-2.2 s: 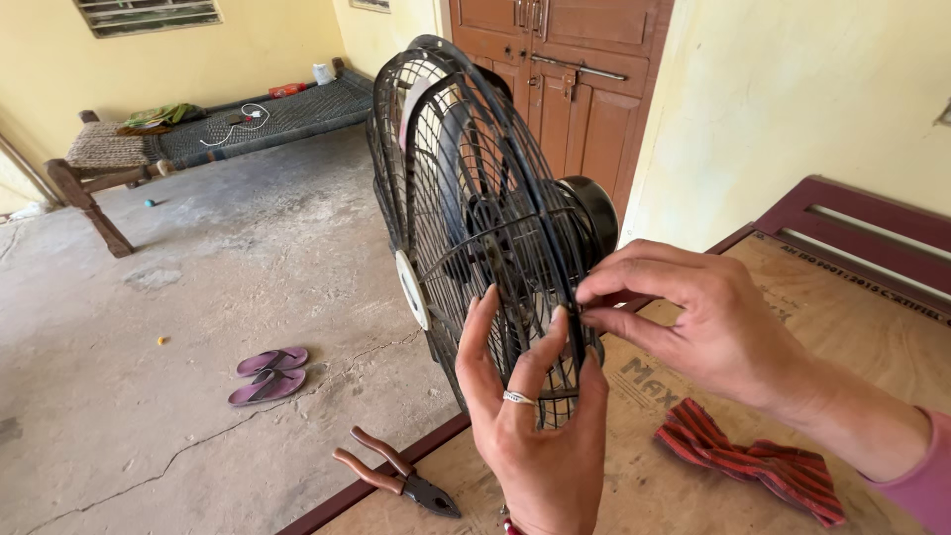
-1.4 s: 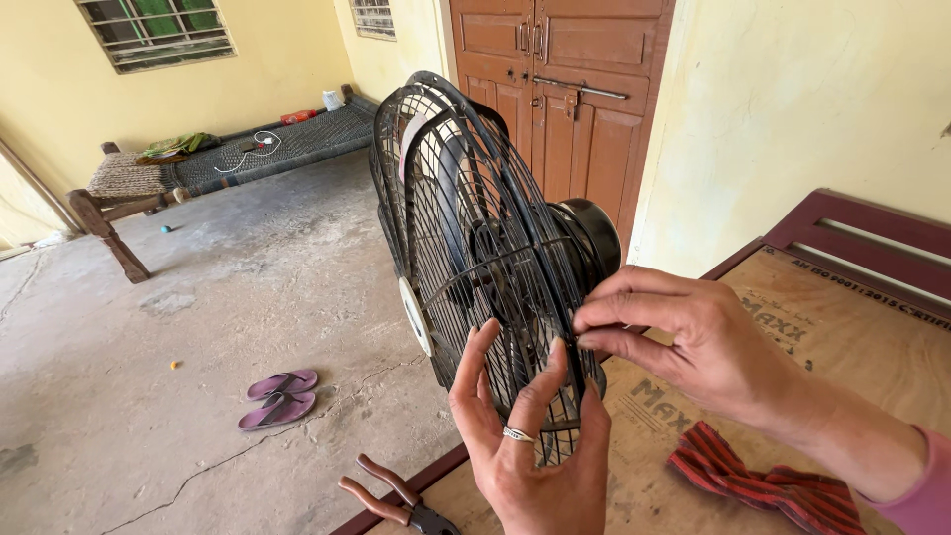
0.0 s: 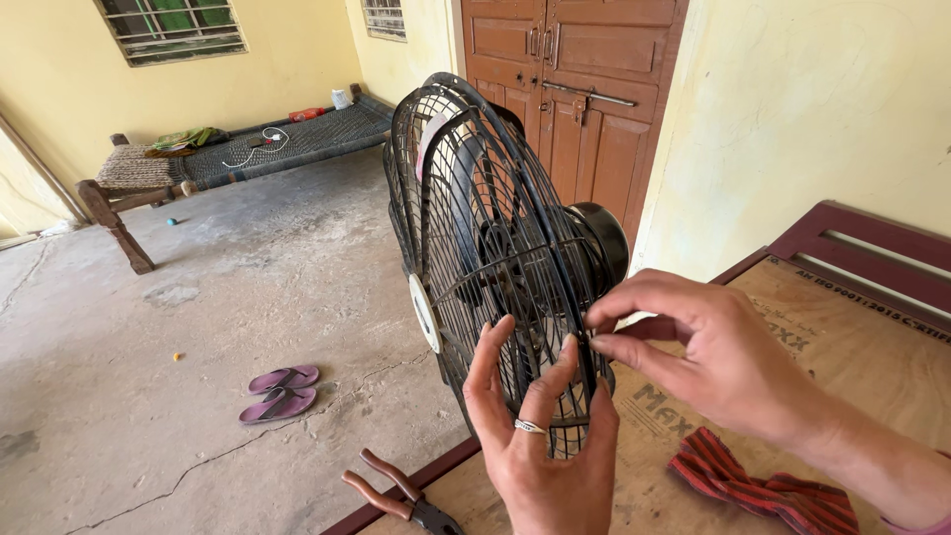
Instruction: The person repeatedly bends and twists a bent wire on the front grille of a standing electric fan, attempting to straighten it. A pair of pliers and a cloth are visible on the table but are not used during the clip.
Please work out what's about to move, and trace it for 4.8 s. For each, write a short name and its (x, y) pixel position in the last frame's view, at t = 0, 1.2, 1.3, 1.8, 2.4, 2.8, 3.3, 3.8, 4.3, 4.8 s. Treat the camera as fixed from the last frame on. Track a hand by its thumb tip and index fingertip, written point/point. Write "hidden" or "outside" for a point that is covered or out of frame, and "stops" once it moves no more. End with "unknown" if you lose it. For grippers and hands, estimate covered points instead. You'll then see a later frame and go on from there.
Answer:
black electric fan with wire grille: (502, 265) (496, 302) (496, 302) (496, 302) (496, 302) (498, 315) (505, 297) (499, 291) (496, 296) (488, 289)
left hand: (599, 397)/(574, 352) (515, 439)/(496, 416) (512, 458)/(494, 436) outside (519, 523)/(518, 513) (522, 482)/(541, 478) (521, 480)/(537, 474) (524, 482)/(537, 468) (525, 479)/(538, 467) (512, 459)/(535, 453)
right hand: (610, 354)/(593, 325) (650, 432)/(640, 446) (650, 454)/(643, 476) outside (561, 528)/(577, 507) (585, 501)/(593, 478) (586, 502)/(594, 481) (617, 493)/(619, 450) (610, 486)/(605, 441) (610, 489)/(608, 455)

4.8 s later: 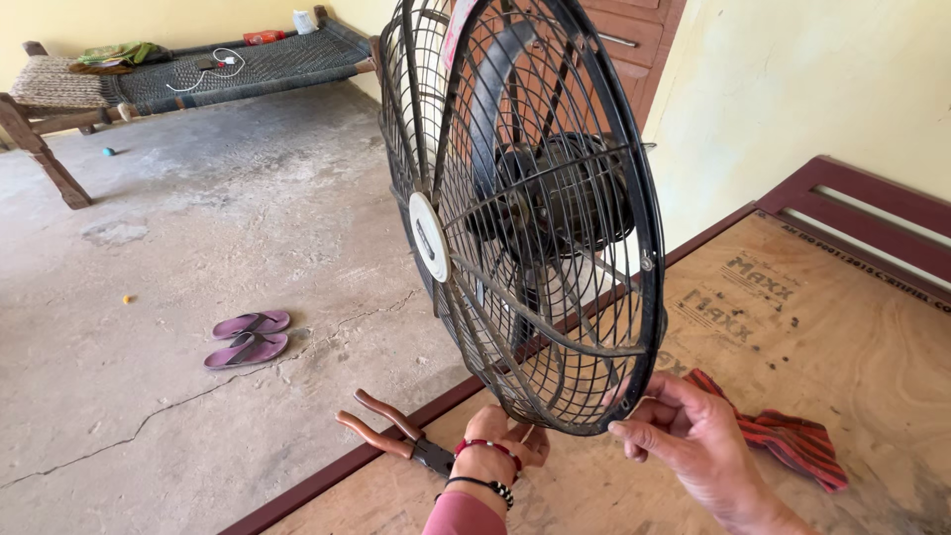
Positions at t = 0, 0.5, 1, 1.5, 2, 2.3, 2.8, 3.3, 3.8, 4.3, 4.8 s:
left hand: (502, 403)/(525, 398) (494, 368)/(532, 371) (498, 372)/(529, 375) (496, 372)/(525, 376) (494, 371)/(523, 376) (494, 370)/(522, 375) (494, 370)/(522, 374) (492, 371)/(519, 375) (491, 369)/(517, 374) (497, 371)/(522, 377) (560, 382)/(538, 399)
right hand: (619, 429)/(616, 397) (621, 426)/(624, 384) (619, 406)/(634, 378) (628, 424)/(630, 385) (624, 420)/(631, 381) (623, 417)/(633, 376) (596, 425)/(629, 379) (587, 448)/(623, 372) (591, 427)/(632, 373) (610, 434)/(640, 400) (575, 441)/(604, 409)

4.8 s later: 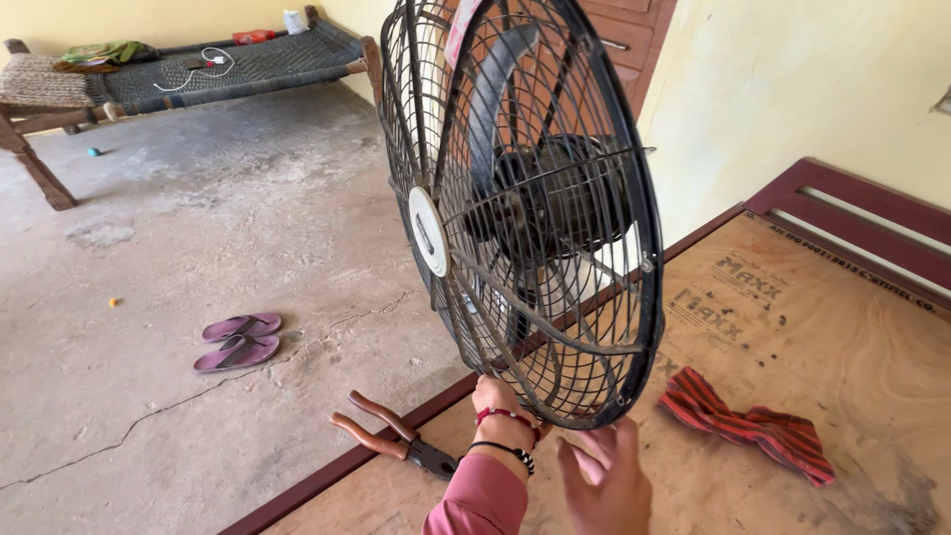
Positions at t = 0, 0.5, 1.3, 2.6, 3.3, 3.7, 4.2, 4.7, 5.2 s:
left hand: (551, 383)/(528, 401) (488, 377)/(510, 381) (494, 369)/(514, 381) (515, 461)/(512, 454) (549, 430)/(545, 420) (552, 437)/(552, 425) (553, 436)/(551, 429) (548, 430)/(547, 424) (549, 429)/(548, 421)
right hand: (565, 441)/(594, 410) (559, 418)/(587, 390) (558, 427)/(586, 395) (564, 429)/(590, 395) (568, 426)/(587, 394) (569, 429)/(584, 395) (572, 436)/(573, 397) (572, 427)/(577, 396) (576, 425)/(579, 399)

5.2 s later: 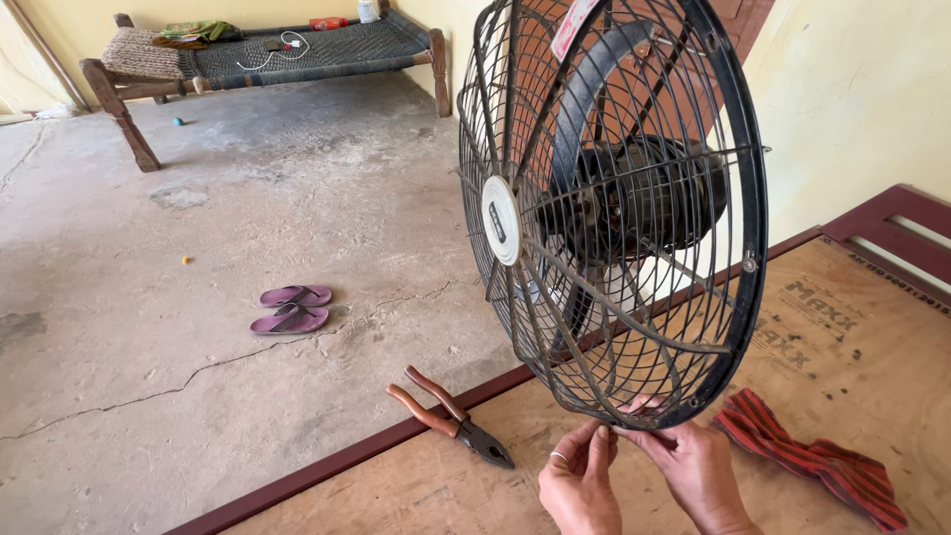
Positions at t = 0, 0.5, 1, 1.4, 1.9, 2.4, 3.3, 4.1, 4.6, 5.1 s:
black electric fan with wire grille: (611, 208) (603, 217) (596, 220) (598, 217) (604, 214) (591, 215) (598, 216) (589, 217) (578, 215) (585, 218)
left hand: (601, 431)/(599, 423) (601, 429)/(601, 427) (598, 430)/(593, 425) (607, 427)/(601, 421) (620, 446)/(607, 421) (641, 466)/(619, 430) (599, 435)/(594, 417) (596, 436)/(586, 417) (594, 441)/(583, 420) (601, 447)/(582, 428)
right hand: (631, 430)/(635, 404) (629, 433)/(635, 410) (627, 431)/(624, 407) (626, 428)/(629, 404) (627, 429)/(630, 400) (638, 437)/(628, 413) (632, 442)/(632, 431) (617, 442)/(622, 431) (618, 440)/(622, 429) (628, 449)/(624, 430)

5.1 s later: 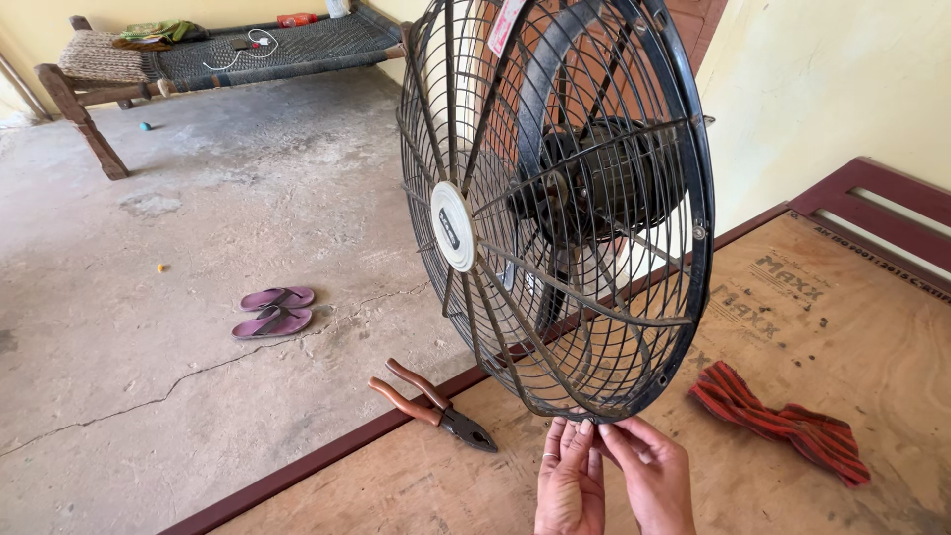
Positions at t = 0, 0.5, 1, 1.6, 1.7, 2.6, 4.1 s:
black electric fan with wire grille: (557, 205) (547, 204) (552, 199) (571, 194) (566, 194) (553, 189) (535, 217)
left hand: (582, 430)/(564, 413) (587, 425)/(567, 408) (581, 418)/(565, 403) (585, 408)/(575, 391) (585, 409)/(575, 391) (570, 411)/(576, 392) (550, 427)/(567, 419)
right hand: (608, 430)/(604, 411) (610, 419)/(630, 393) (620, 417)/(625, 375) (613, 417)/(622, 378) (611, 416)/(620, 377) (595, 415)/(606, 405) (634, 418)/(634, 398)

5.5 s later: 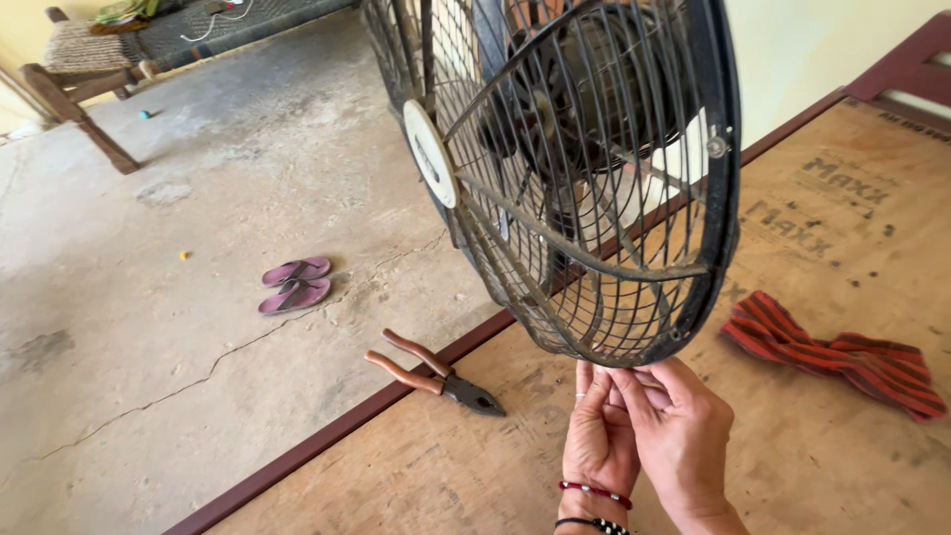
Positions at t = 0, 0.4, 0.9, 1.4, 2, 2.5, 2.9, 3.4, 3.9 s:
black electric fan with wire grille: (565, 156) (545, 140) (533, 140) (548, 146) (555, 141) (545, 134) (518, 144) (486, 159) (502, 170)
left hand: (603, 369)/(595, 337) (596, 370)/(586, 341) (596, 366)/(590, 337) (591, 369)/(583, 342) (597, 374)/(584, 352) (594, 370)/(585, 347) (587, 370)/(580, 350) (573, 379)/(582, 369) (570, 378)/(581, 368)
right hand: (620, 369)/(626, 359) (619, 372)/(622, 347) (644, 380)/(644, 363) (616, 373)/(608, 360) (549, 429)/(524, 402) (620, 416)/(610, 394) (675, 369)/(677, 354) (631, 353)/(627, 340) (643, 360)/(636, 349)

